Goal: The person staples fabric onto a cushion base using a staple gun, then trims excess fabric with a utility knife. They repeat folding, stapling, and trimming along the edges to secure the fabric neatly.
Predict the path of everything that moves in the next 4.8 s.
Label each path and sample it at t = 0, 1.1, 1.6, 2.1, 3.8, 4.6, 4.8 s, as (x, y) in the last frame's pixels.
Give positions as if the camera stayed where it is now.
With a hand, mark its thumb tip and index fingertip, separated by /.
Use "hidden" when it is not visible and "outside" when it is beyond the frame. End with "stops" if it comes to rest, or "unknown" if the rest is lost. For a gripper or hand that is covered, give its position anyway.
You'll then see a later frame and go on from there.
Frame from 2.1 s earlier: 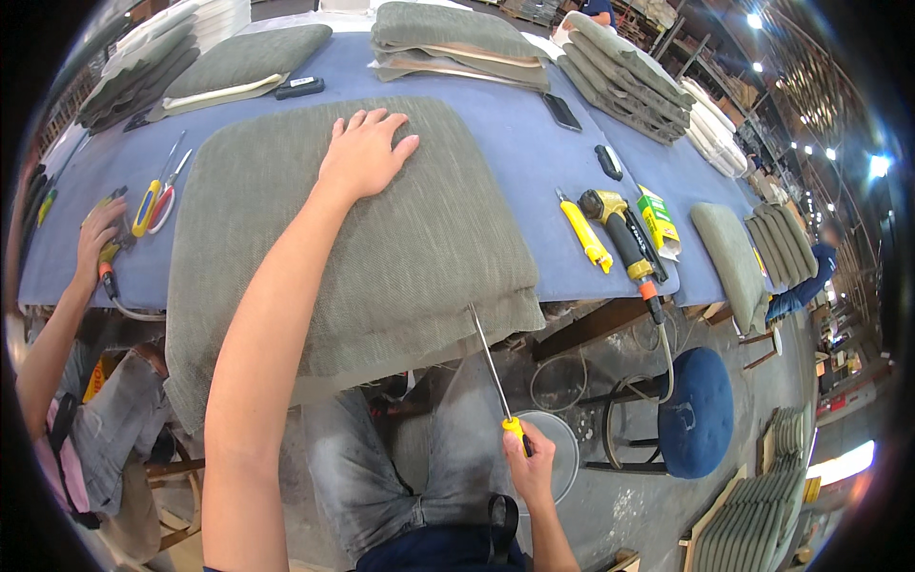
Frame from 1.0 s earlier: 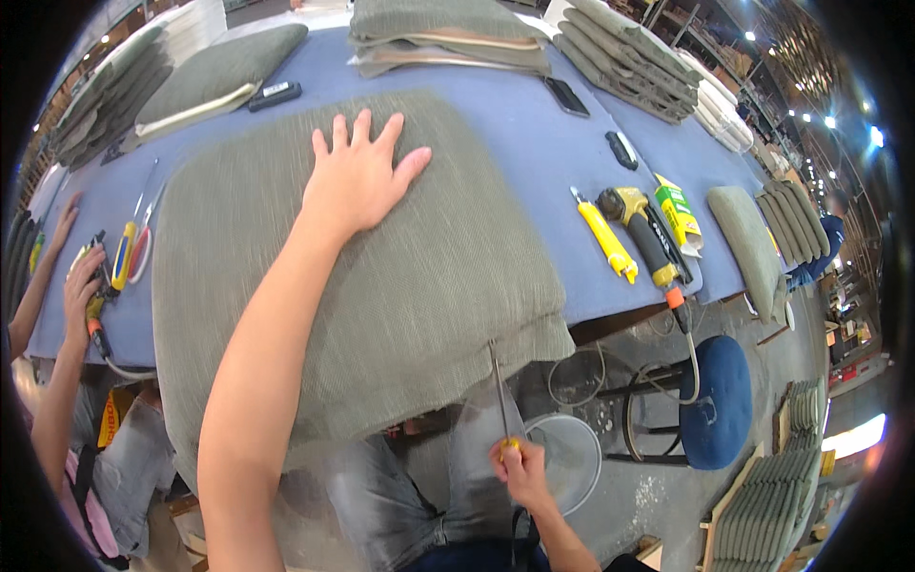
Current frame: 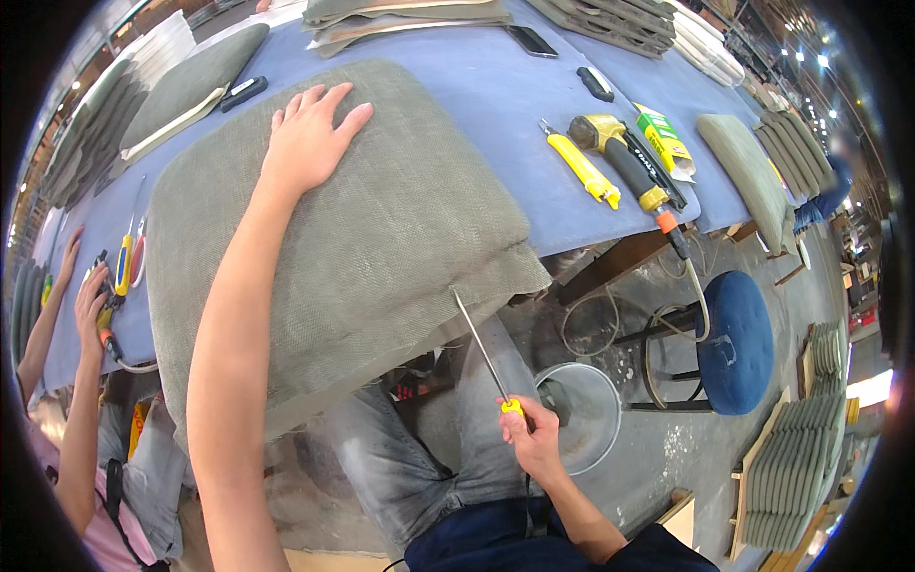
yellow-handled screwdriver: (503, 392) (523, 366) (524, 360) (535, 357) (474, 350) (448, 345) (447, 347)
left hand: (366, 112)/(342, 86) (361, 111)/(341, 87) (362, 111)/(343, 88) (409, 108)/(380, 79) (422, 108)/(398, 81) (404, 101)/(387, 82) (408, 101)/(388, 85)
right hand: (508, 411)/(499, 403) (526, 374)/(532, 382) (528, 367)/(538, 377) (530, 358)/(546, 373) (474, 345)/(465, 377) (457, 344)/(451, 377) (453, 342)/(443, 372)

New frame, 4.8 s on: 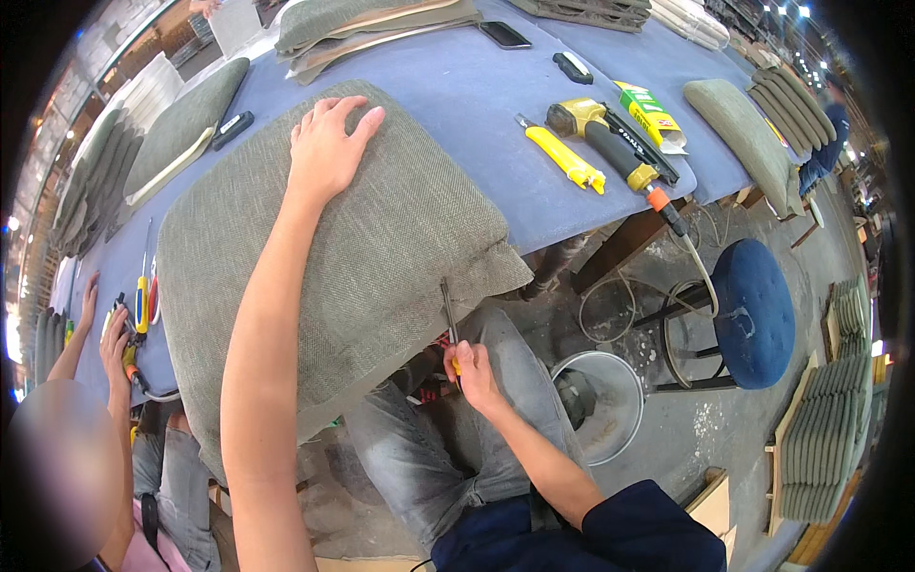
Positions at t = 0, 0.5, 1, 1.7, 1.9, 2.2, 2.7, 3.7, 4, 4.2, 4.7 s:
yellow-handled screwdriver: (455, 346) (457, 341) (451, 343) (547, 325) (609, 317) (521, 86) (493, 130) stops
gray-green fabric-covered cushion: (332, 257) (332, 257) (332, 257) (332, 257) (332, 257) (332, 257) (332, 257) (314, 245) (321, 240) stops
left hand: (379, 116)/(359, 102) (380, 113)/(359, 100) (363, 114)/(354, 107) (369, 135)/(359, 129) (373, 128)/(363, 122) (355, 124)/(343, 111) (361, 136)/(350, 123) (423, 145)/(398, 115) (447, 189)/(436, 144) (463, 238)/(442, 176) (445, 274)/(471, 196)
right hand: (457, 340)/(453, 370) (452, 339)/(450, 365) (458, 332)/(451, 373) (557, 301)/(543, 292) (623, 273)/(617, 238) (508, 110)/(513, 89) (547, 148)/(537, 148) (452, 277)/(443, 291) (450, 301)/(450, 302) (456, 293)/(456, 305) (597, 133)/(610, 112)

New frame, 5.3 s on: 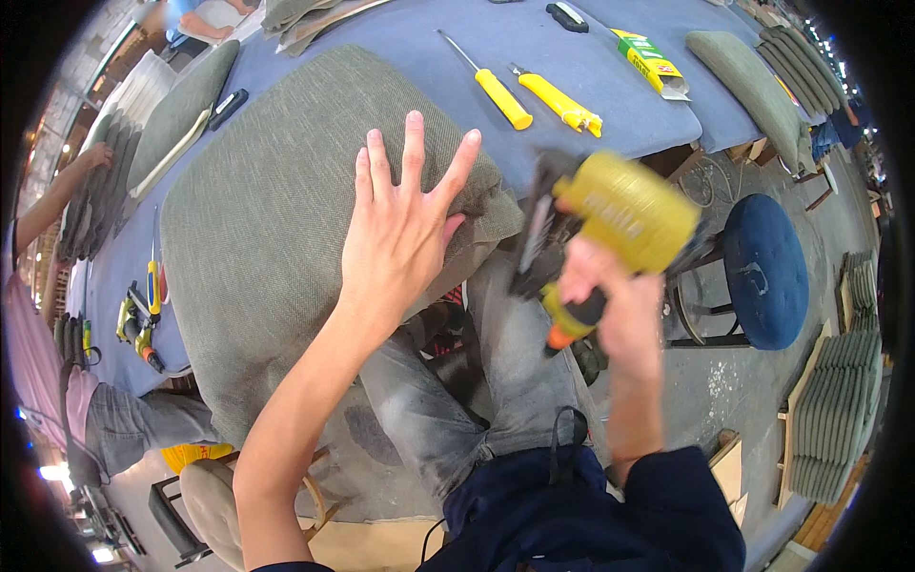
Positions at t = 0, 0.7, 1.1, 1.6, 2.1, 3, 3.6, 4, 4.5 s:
yellow pneumatic staple gun: (608, 229) (509, 278) (492, 288) (500, 278) (495, 292) (452, 300) (480, 326) (455, 329) (441, 330)
left hand: (448, 215)/(471, 134) (428, 220)/(471, 135) (425, 224)/(462, 138) (384, 142)/(367, 101) (412, 233)/(435, 164) (331, 165)/(318, 116) (379, 259)/(402, 185) (370, 270)/(408, 195) (359, 261)/(370, 179)
right hand: (580, 235)/(571, 247) (481, 296)/(486, 281) (466, 303)/(472, 281) (464, 295)/(468, 286) (457, 306)/(461, 297) (429, 321)/(435, 307) (438, 332)/(443, 311) (421, 340)/(423, 323) (407, 346)/(412, 331)

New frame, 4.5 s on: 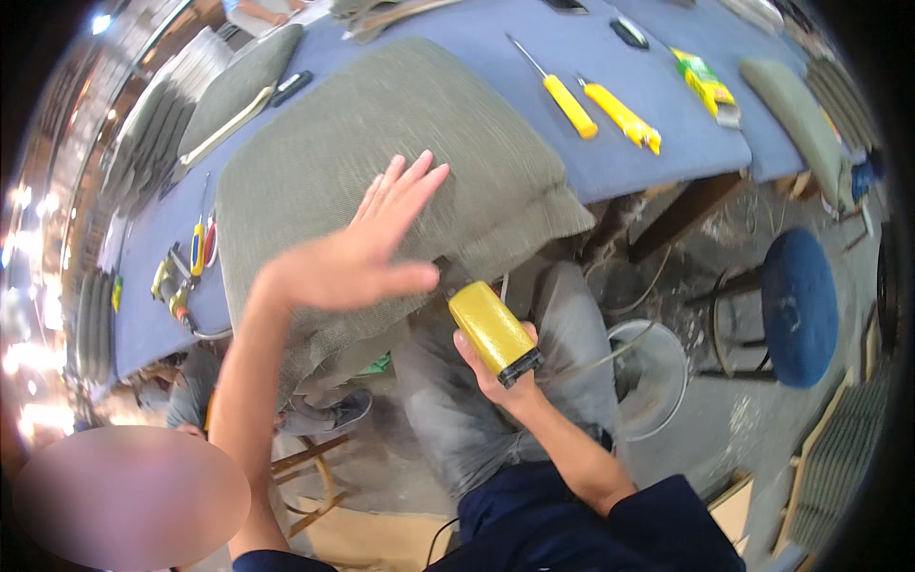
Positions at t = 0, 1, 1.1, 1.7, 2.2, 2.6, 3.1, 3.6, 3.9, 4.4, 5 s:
yellow-handled screwdriver: (555, 87) (555, 87) (555, 87) (555, 87) (549, 75) (588, 294) (584, 321) (583, 330) (539, 318) (468, 175) (521, 187)
yellow pneumatic staple gun: (489, 327) (494, 338) (500, 331) (691, 86) (662, 110) stops
gray-green fabric-covered cushion: (379, 193) (367, 229) (371, 222) (363, 212) (363, 212) (355, 220) (352, 216) (361, 223) (354, 228) (353, 218) (349, 220)
left hand: (421, 248)/(437, 170) (411, 270)/(446, 196) (412, 270)/(442, 195) (483, 430)/(475, 411) (470, 423)/(457, 400) (397, 297)/(423, 294) (406, 294)/(423, 300) (407, 294)/(421, 303) (429, 308)/(437, 314) (411, 292)/(431, 306) (413, 294)/(431, 303)
right hand: (454, 338)/(461, 325) (451, 341)/(461, 329) (456, 342)/(465, 333) (673, 96)/(686, 83) (565, 97)/(564, 91) (637, 327)/(624, 275) (625, 357)/(616, 311) (631, 372)/(622, 318) (604, 369)/(572, 299) (518, 168)/(492, 110) (562, 179)/(557, 124)

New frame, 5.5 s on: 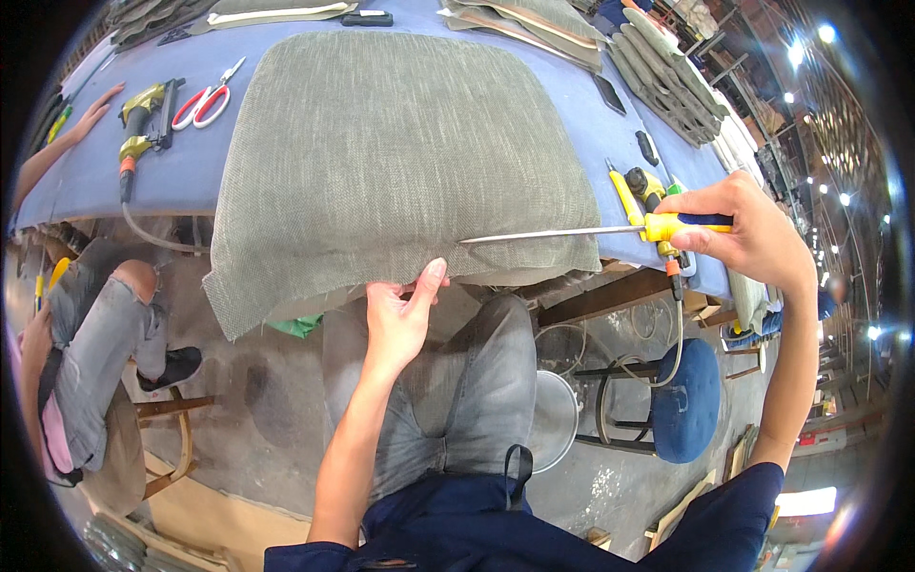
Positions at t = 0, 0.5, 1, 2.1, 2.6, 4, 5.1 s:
yellow-handled screwdriver: (632, 229) (696, 275) (651, 241) (603, 188) (626, 192) (662, 215) (590, 156)
yellow pneumatic staple gun: (656, 204) (656, 204) (656, 204) (656, 204) (656, 204) (656, 204) (668, 188)
left hand: (441, 259)/(445, 278) (435, 259)/(437, 269) (437, 257)/(439, 279) (411, 278)/(420, 293) (188, 253)/(201, 238) (251, 301)/(234, 262) (319, 217)/(270, 171)
right hand: (674, 244)/(666, 211) (749, 291)/(730, 262) (697, 255)/(681, 234) (651, 199)/(638, 163) (641, 151)/(639, 139) (641, 206)/(642, 199) (666, 190)/(666, 184)

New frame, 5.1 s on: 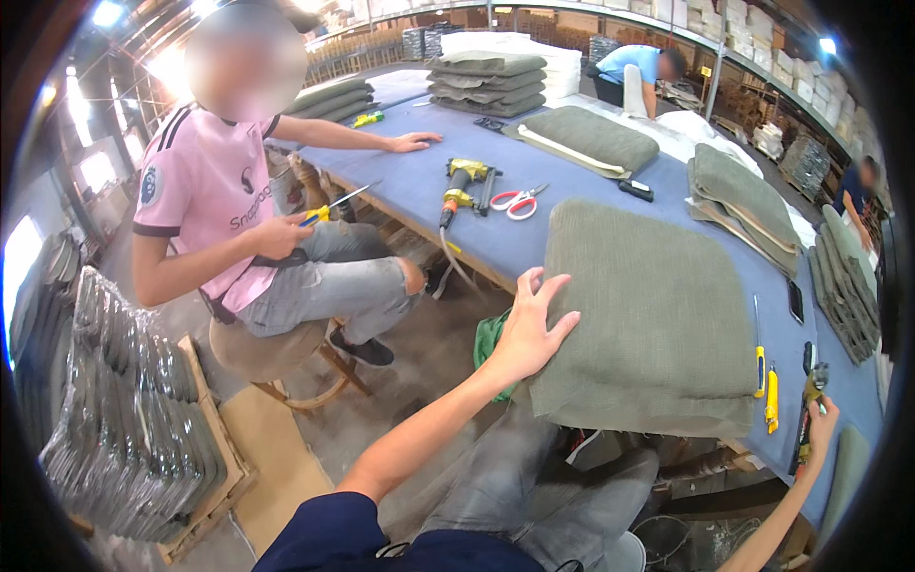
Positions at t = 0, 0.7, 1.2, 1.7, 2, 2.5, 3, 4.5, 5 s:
yellow pneumatic staple gun: (814, 400) (699, 450) (676, 451) (668, 448) (655, 448) (661, 445) (658, 449) (630, 450) (622, 445)
gray-green fabric-covered cushion: (640, 317) (630, 328) (652, 329) (653, 335) (652, 337) (637, 324) (651, 326) (637, 335) (642, 333)
left hand: (576, 315)/(560, 274) (686, 301)/(681, 267) (678, 381)/(710, 348) (654, 382)/(712, 369) (651, 381)/(714, 365) (672, 309)/(679, 277) (644, 385)/(688, 363) (650, 369)/(675, 334) (616, 370)/(673, 364)
right hand: (811, 402)/(814, 397) (662, 446)/(668, 442) (642, 444)/(654, 438) (638, 440)/(650, 433) (625, 439)/(638, 432) (627, 433)/(640, 427) (626, 439)/(639, 435) (603, 439)/(614, 433) (595, 433)/(610, 426)

